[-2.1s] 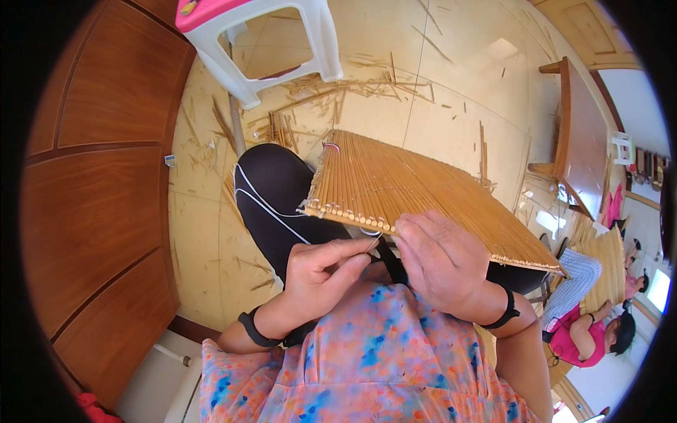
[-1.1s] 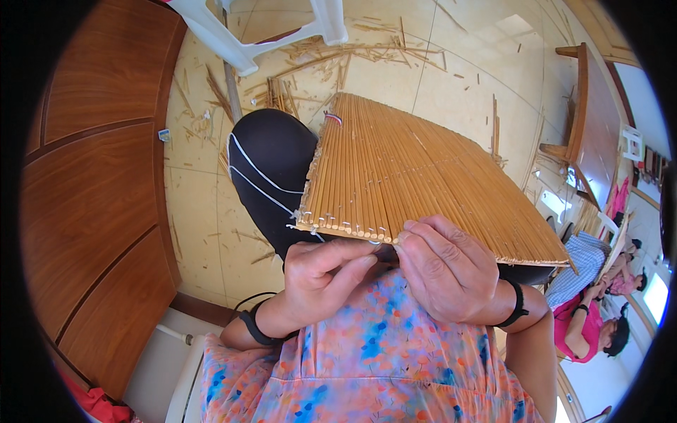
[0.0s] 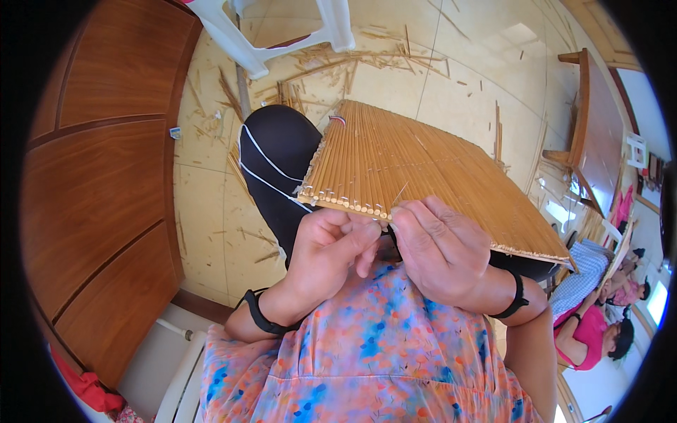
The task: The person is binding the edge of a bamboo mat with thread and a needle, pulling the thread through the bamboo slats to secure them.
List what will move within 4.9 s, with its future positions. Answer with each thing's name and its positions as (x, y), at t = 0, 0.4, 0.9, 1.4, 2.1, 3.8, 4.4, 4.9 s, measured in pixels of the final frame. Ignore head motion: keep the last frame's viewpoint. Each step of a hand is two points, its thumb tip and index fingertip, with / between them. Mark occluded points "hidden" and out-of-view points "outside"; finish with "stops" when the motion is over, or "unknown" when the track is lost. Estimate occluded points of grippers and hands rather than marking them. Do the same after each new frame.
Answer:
bamboo slat mat: (415, 169) (452, 175) (520, 217) (529, 215) (520, 214) (524, 228) (522, 211) (512, 204)
metal sewing needle: (399, 196) (432, 171) (451, 242) hidden hidden (152, 131) (473, 224) (498, 232)
white thread: (262, 177) (265, 180) (278, 222) (333, 215) (366, 195) (317, 169) (352, 205) (385, 201)
left hand: (371, 227)/(377, 230) (362, 224)/(357, 212) (442, 238)/(440, 232) (473, 248)/(465, 250) (473, 253)/(466, 254) (162, 110)/(169, 94) (471, 236)/(468, 240) (494, 236)/(491, 249)
right hand: (407, 237)/(403, 211) (442, 211)/(439, 191) (476, 250)/(473, 249) (472, 257)/(483, 248) (474, 267)/(480, 263) (484, 259)/(487, 256) (481, 274)/(488, 264) (480, 280)/(487, 279)

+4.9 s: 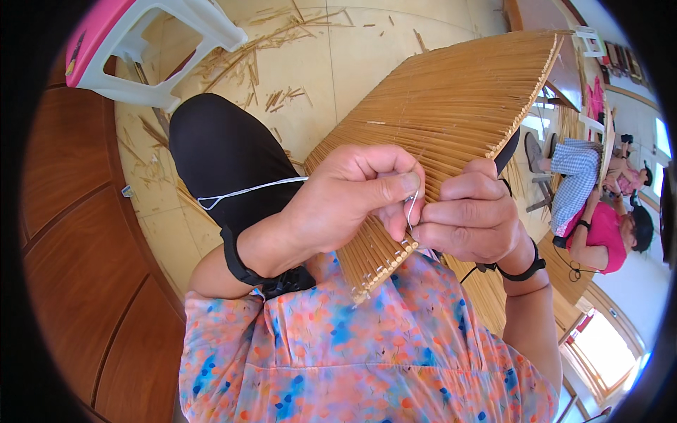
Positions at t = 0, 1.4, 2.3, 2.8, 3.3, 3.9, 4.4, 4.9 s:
bamboo slat mat: (428, 125) (427, 135) (436, 141) (464, 136) (468, 132) (442, 141) (432, 140) (453, 134)
metal sewing needle: (417, 167) (408, 227) (390, 231) (371, 222) (368, 216) (385, 240) (382, 245) (367, 237)
white thread: (252, 189) (409, 222) (394, 230) (372, 218) (358, 207) (387, 238) (383, 247) (364, 201)
left hand: (411, 174)/(417, 191) (368, 219)/(381, 211) (354, 207)/(371, 210) (342, 205)/(361, 210) (344, 208)/(360, 201) (366, 232)/(385, 230) (351, 238)/(385, 244) (335, 231)/(360, 229)
right hand: (424, 232)/(427, 230) (445, 223)/(427, 226) (426, 231)/(419, 224) (414, 228)/(404, 218) (398, 219)/(393, 213) (412, 236)/(409, 229) (411, 243)/(408, 232) (406, 235)/(403, 228)

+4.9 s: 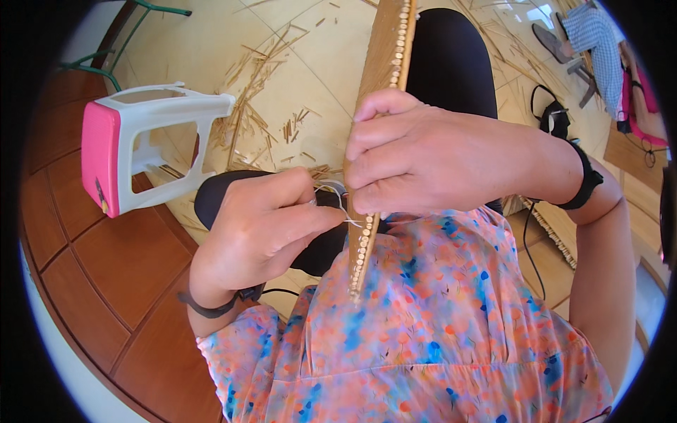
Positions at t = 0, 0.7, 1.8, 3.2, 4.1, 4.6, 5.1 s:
bamboo slat mat: (381, 79) (383, 82) (382, 82) (351, 59) (367, 65) stops
metal sewing needle: (354, 223) (340, 216) (358, 219) hidden hidden hidden hidden
white thread: (334, 192) hidden (322, 184) (273, 253) (287, 231) stops
left hand: (324, 229)/(338, 219) (322, 224)/(336, 212) (333, 220)/(333, 216) (279, 190)/(283, 182) (295, 198)/(305, 187) (293, 197)/(299, 186) (299, 200)/(304, 185)
right hand: (394, 205)/(383, 200) (366, 202)/(367, 199) (373, 201)/(361, 201) (309, 177)/(301, 163) (333, 184)/(321, 173) (329, 182)/(324, 171) (330, 184)/(320, 175)

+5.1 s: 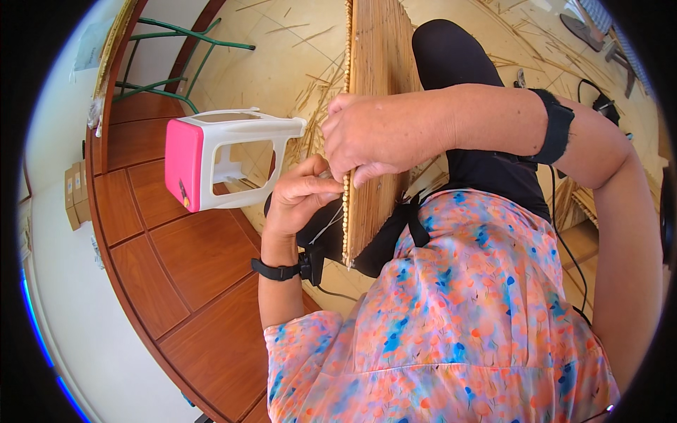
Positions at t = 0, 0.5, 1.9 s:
bamboo slat mat: (379, 85) (377, 86) (348, 133)
left hand: (342, 200)/(343, 187) (340, 198)/(337, 190) (295, 176)/(294, 174)
right hand: (361, 184)/(353, 177) (358, 185)/(348, 177) (309, 172)/(302, 165)

